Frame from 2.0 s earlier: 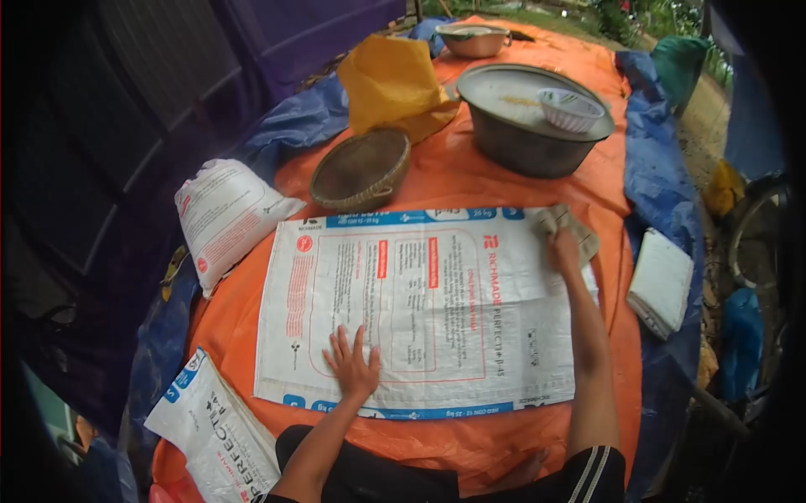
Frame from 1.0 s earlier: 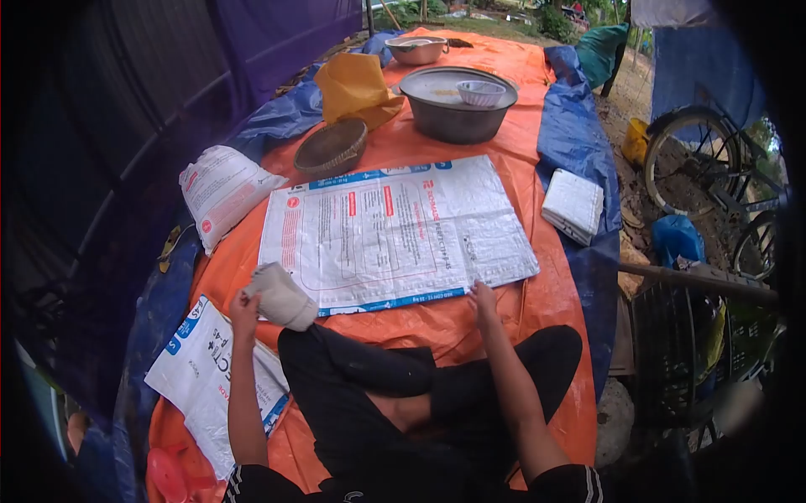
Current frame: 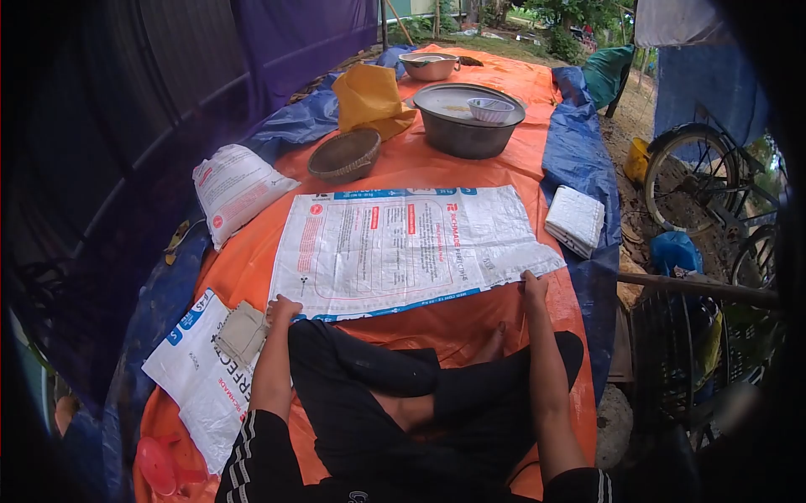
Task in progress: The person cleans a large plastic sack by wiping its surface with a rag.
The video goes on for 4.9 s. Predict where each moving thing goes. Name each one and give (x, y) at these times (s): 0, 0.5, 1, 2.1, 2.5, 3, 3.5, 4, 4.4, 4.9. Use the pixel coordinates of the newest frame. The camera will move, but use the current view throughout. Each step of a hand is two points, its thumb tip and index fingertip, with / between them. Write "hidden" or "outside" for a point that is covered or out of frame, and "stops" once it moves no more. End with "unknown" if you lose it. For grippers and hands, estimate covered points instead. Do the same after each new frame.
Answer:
white printed plastic sack: (409, 251) (412, 247) (453, 254) (413, 256) (412, 262) (412, 263) (410, 262) (412, 262) (409, 259) (406, 254)
left hand: (298, 310)/(277, 297) (295, 295)/(287, 292) (343, 285)/(340, 283) (337, 275)/(339, 283) (338, 291)/(335, 288) (335, 289)/(332, 286) (332, 285)/(328, 276) (329, 288)/(326, 277) (324, 282)/(328, 271) (301, 262)/(315, 257)
right hand: (522, 273)/(524, 276) (534, 258)/(531, 264) (582, 228)/(579, 222) (371, 315)/(355, 301) (373, 327)/(364, 304) (466, 312)/(487, 289) (475, 303)/(483, 292) (473, 309)/(476, 295) (479, 295)/(474, 295) (483, 307)/(482, 306)

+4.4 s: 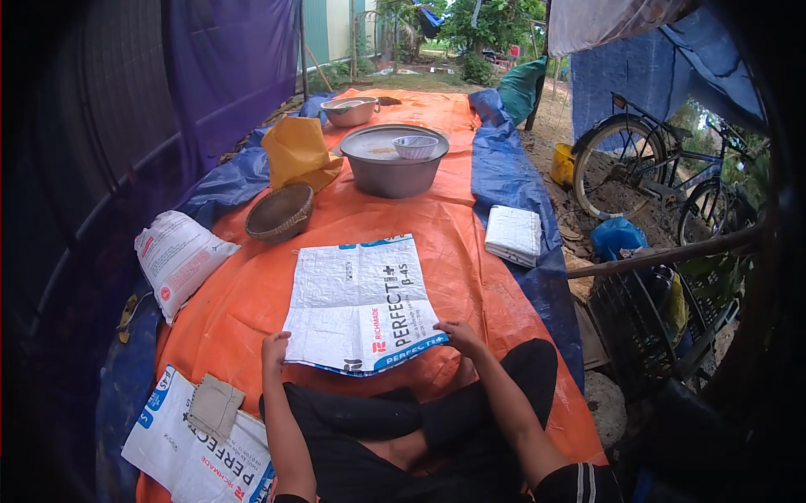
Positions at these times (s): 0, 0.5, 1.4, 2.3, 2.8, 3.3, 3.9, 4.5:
white printed plastic sack: (360, 306) (359, 302) (372, 330) (373, 337) (370, 333) (373, 326) (386, 332) (388, 319)
left hand: (283, 343)/(284, 331) (257, 326)/(270, 319) (289, 318)/(287, 323) (310, 343)/(297, 343) (356, 344)/(359, 327) (336, 339)/(321, 323) (340, 334)/(349, 353) (364, 324)/(369, 331)
right hand: (438, 326)/(432, 326) (444, 336)/(443, 335) (451, 309)/(453, 308) (436, 329)/(438, 334) (430, 333)/(440, 337) (430, 324)/(426, 320) (350, 369)/(348, 344) (409, 352)/(404, 331)

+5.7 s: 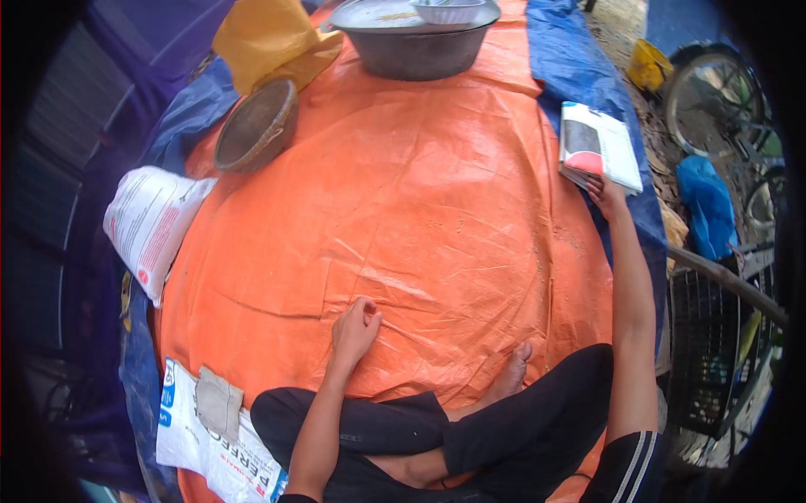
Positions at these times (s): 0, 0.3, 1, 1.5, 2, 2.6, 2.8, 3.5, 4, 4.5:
beige rag: (218, 404) (218, 404) (218, 404) (270, 476) outside stops
white printed plastic sack: (214, 443) (214, 443) (214, 443) (214, 443) (214, 443) (223, 450) (214, 446) (366, 295) (406, 282) (402, 283)
left hand: (378, 316)/(371, 309) (375, 309)/(371, 305) (244, 426)/(219, 416) outside (285, 500)/(262, 487) (278, 502)/(250, 476) (243, 495)/(237, 487) (403, 408)/(405, 391) (327, 349)/(304, 346) (299, 320)/(298, 315)
right hand: (602, 172)/(593, 174) (547, 220)/(555, 219) (525, 360)/(523, 341) (530, 359)/(528, 343) (529, 367)/(526, 348) (534, 361)/(533, 342) (532, 358)/(531, 340) (529, 319)/(481, 322) (502, 336)/(493, 321) (490, 331)/(488, 319)

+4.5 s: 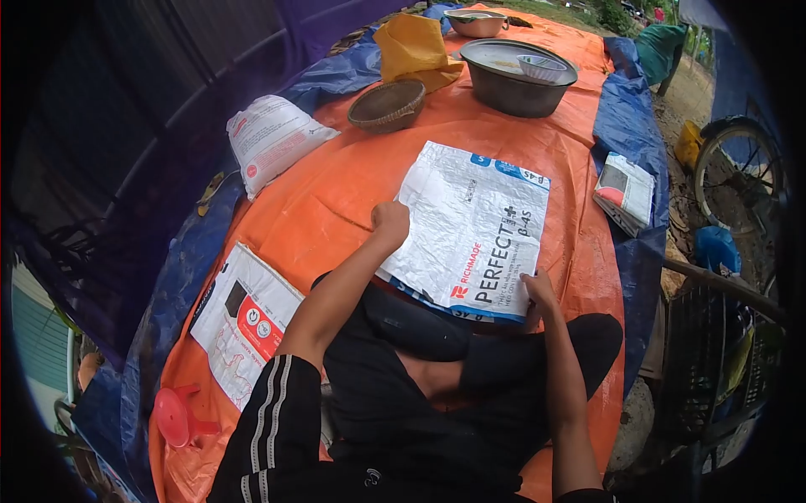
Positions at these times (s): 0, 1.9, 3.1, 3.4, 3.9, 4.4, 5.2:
beige rag: (327, 415) (327, 415) (327, 415) (327, 415) (327, 415) (327, 415) (291, 374)
white printed plastic sack: (467, 234) hidden (449, 165) (471, 168) (460, 203) stops

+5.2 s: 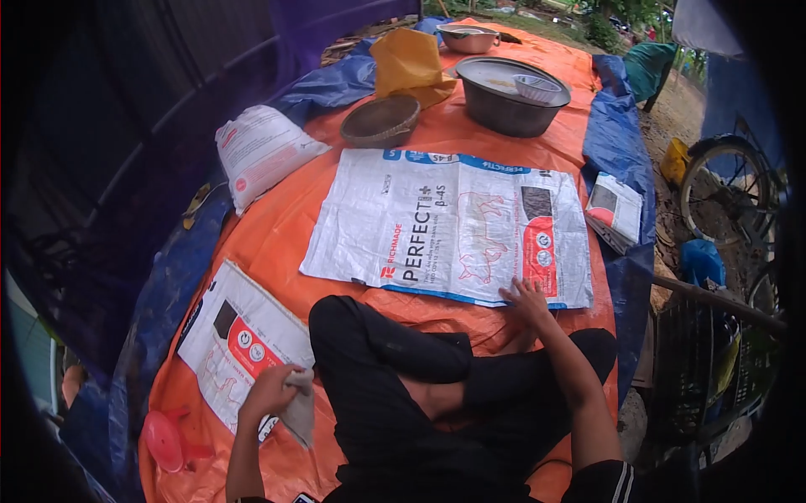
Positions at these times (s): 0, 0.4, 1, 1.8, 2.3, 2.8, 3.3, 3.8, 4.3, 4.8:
beige rag: (298, 405) (385, 244) (412, 259) (431, 259) (455, 271) (419, 253) (465, 285) (412, 264) (326, 259) (332, 254)
left hand: (298, 391)/(305, 370) (377, 233)/(375, 208) (437, 276)/(411, 245) (403, 250)/(433, 240) (437, 262)/(461, 262) (419, 247)/(429, 247) (485, 286)/(466, 268) (426, 266)/(404, 245) (340, 253)/(320, 242) (357, 250)/(349, 231)
right hand: (512, 309)/(500, 290) (514, 309)/(501, 289) (491, 315)/(492, 276) (479, 272)/(480, 268) (477, 272)/(478, 267) (513, 313)/(517, 307) (500, 276)/(505, 261) (502, 276)/(508, 255) unknown

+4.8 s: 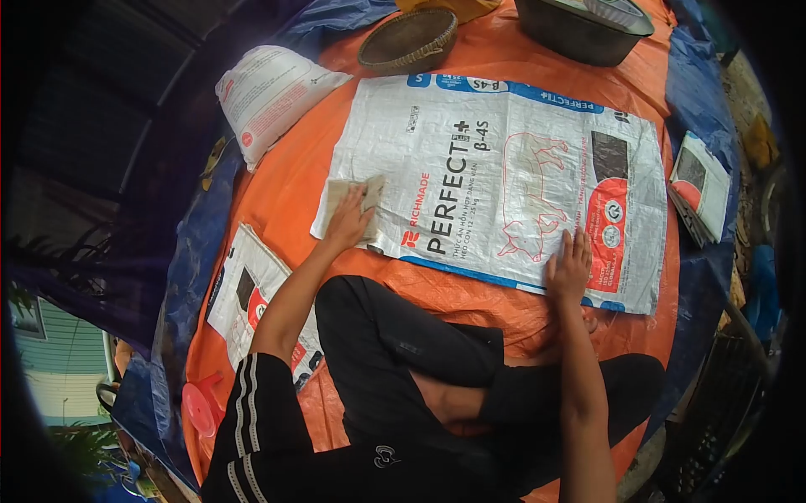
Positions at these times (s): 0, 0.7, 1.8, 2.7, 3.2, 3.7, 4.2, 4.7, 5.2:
beige rag: (354, 207) (480, 225) (500, 224) (337, 179) (487, 217) (472, 192) (354, 171) (422, 195) (513, 183)
left hand: (374, 211)/(365, 186) (491, 229)/(491, 201) (521, 237)/(522, 209) (347, 181)/(342, 160) (501, 237)/(511, 212) (487, 200)/(492, 174) (364, 172)/(361, 152) (437, 203)/(442, 181) (529, 195)/(534, 168)

